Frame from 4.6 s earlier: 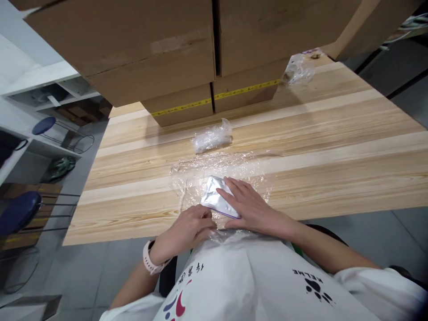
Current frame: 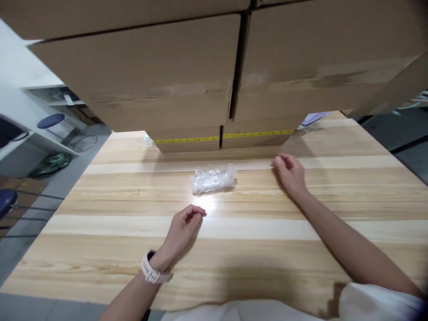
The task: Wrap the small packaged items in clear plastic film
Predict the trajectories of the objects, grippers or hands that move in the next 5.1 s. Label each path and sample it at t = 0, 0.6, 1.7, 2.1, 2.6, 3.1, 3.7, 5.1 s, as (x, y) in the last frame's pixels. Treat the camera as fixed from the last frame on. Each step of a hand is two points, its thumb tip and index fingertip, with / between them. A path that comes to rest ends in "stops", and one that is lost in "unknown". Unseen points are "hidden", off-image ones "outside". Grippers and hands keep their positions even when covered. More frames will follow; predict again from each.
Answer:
large clear plastic film sheet: (213, 180) (209, 205) (237, 237) (220, 221) (223, 256) (227, 242) (252, 229) (258, 249)
bunch of small shiny packets: (213, 182) (209, 207) (219, 222) (219, 221) (218, 253) (227, 239) (249, 221) (239, 262)
left hand: (202, 214)/(205, 214) (204, 219)/(195, 195) (182, 207)/(182, 199) (205, 220)/(223, 207) (191, 255)/(202, 248) (209, 252)/(219, 234) (235, 213)/(250, 198) (235, 272)/(236, 267)
right hand: (276, 157)/(276, 153) (212, 220)/(215, 205) (293, 237)/(280, 214) (226, 229)/(224, 221) (249, 288)/(237, 270) (240, 249)/(237, 237) (272, 236)/(271, 227) (284, 217)/(282, 221)

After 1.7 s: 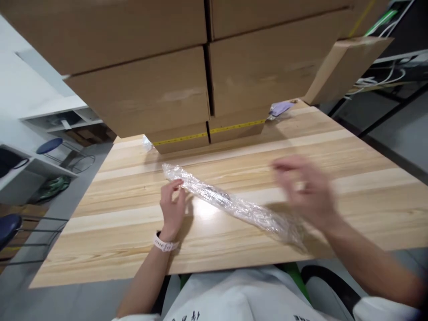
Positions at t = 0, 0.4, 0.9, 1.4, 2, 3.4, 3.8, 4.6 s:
large clear plastic film sheet: (231, 203) (216, 195) (220, 215) (223, 208) (242, 195) (246, 207) (252, 206) (259, 204)
bunch of small shiny packets: (215, 195) (215, 195) (216, 215) (223, 208) (240, 192) (233, 219) (241, 212) (237, 220)
left hand: (183, 187)/(183, 181) (205, 198)/(217, 184) (196, 223)/(204, 217) (211, 222)/(216, 206) (229, 189)/(238, 175) (231, 228)/(232, 225) (247, 220)/(248, 210) (237, 221)/(235, 225)
right hand: (266, 186)/(257, 175) (222, 201)/(220, 196) (242, 234)/(233, 226) (234, 213)/(232, 206) (258, 199)/(257, 194) (267, 185)/(267, 190) (275, 182)/(274, 185) (291, 176)/(291, 178)

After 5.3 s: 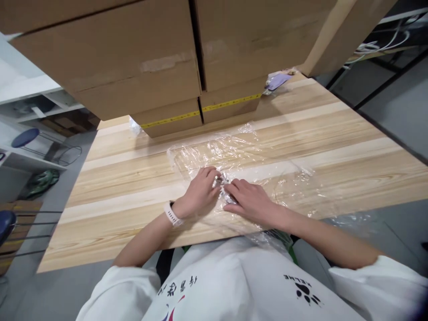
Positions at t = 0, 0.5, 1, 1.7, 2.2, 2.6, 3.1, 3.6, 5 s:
large clear plastic film sheet: (247, 180) (247, 180) (247, 180) (247, 184) (254, 166) (263, 168) (258, 166) (276, 136) (288, 92)
bunch of small shiny packets: (223, 185) (233, 174) (224, 172) (194, 178) (164, 161) (228, 170) (244, 170) (270, 131) hidden
left hand: (220, 186)/(222, 180) (217, 189)/(223, 168) (223, 175)/(215, 165) (193, 167)/(192, 164) (163, 155)/(161, 146) (237, 163)/(230, 154) (245, 150)/(250, 156) (208, 167)/(208, 163) unknown
right hand: (227, 202)/(228, 194) (241, 174)/(239, 160) (227, 169)/(224, 157) (232, 193)/(230, 187) (269, 111)/(262, 107) (263, 145)/(255, 140) (244, 185)/(236, 170) (271, 136)/(266, 126) (253, 138)/(257, 131)

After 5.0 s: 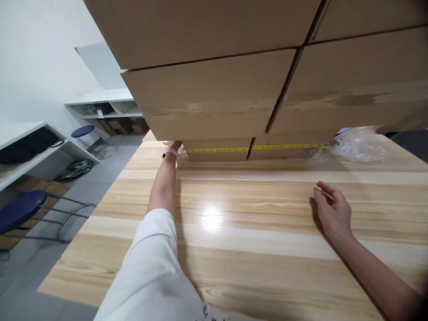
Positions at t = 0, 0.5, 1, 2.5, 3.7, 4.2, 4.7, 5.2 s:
stack of silver foil pouches: hidden (183, 161) (191, 194) (267, 221) (274, 234) (274, 233) (258, 261) (268, 266)
clear plastic film sheet: hidden (181, 163) (195, 189) (289, 216) (283, 216) (293, 234) (288, 241) (293, 249)

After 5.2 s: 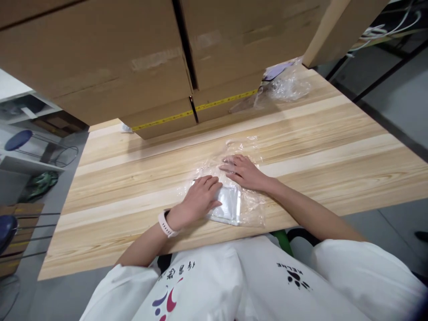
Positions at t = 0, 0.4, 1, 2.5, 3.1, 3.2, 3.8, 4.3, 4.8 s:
stack of silver foil pouches: (223, 203) (217, 206) (201, 206) (193, 200) (192, 198) (192, 198) (186, 195) (190, 190) (189, 195)
clear plastic film sheet: (231, 185) (231, 184) (224, 180) (229, 179) (228, 172) (228, 175) (233, 167) stops
left hand: (220, 201)/(224, 189) (218, 207)/(221, 200) (208, 208)/(214, 212) (177, 213)/(194, 210) (178, 171)/(176, 174) (176, 170)/(174, 173) (169, 199)/(159, 190) (185, 189)/(176, 181) (182, 193)/(183, 182)
right hand: (226, 175)/(219, 170) (226, 172)/(217, 166) (209, 150)/(204, 145) (246, 128)/(243, 119) (240, 115)/(240, 120) unknown

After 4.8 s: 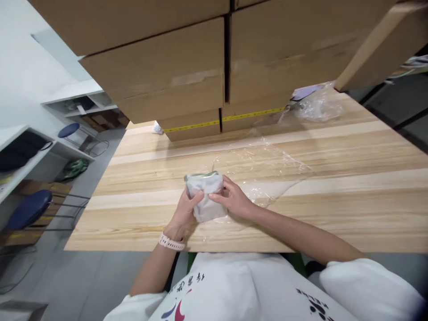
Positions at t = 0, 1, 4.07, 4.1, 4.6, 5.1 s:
stack of silver foil pouches: (207, 196) (255, 182) hidden hidden hidden hidden
clear plastic film sheet: (254, 177) (216, 169) hidden hidden hidden hidden
left hand: (204, 191)/(204, 182) (202, 157)/(207, 155) (235, 181)/(236, 186) (236, 181)/(236, 186) (156, 136)/(153, 130) unknown
right hand: (209, 196)/(208, 187) (261, 177)/(257, 174) unknown

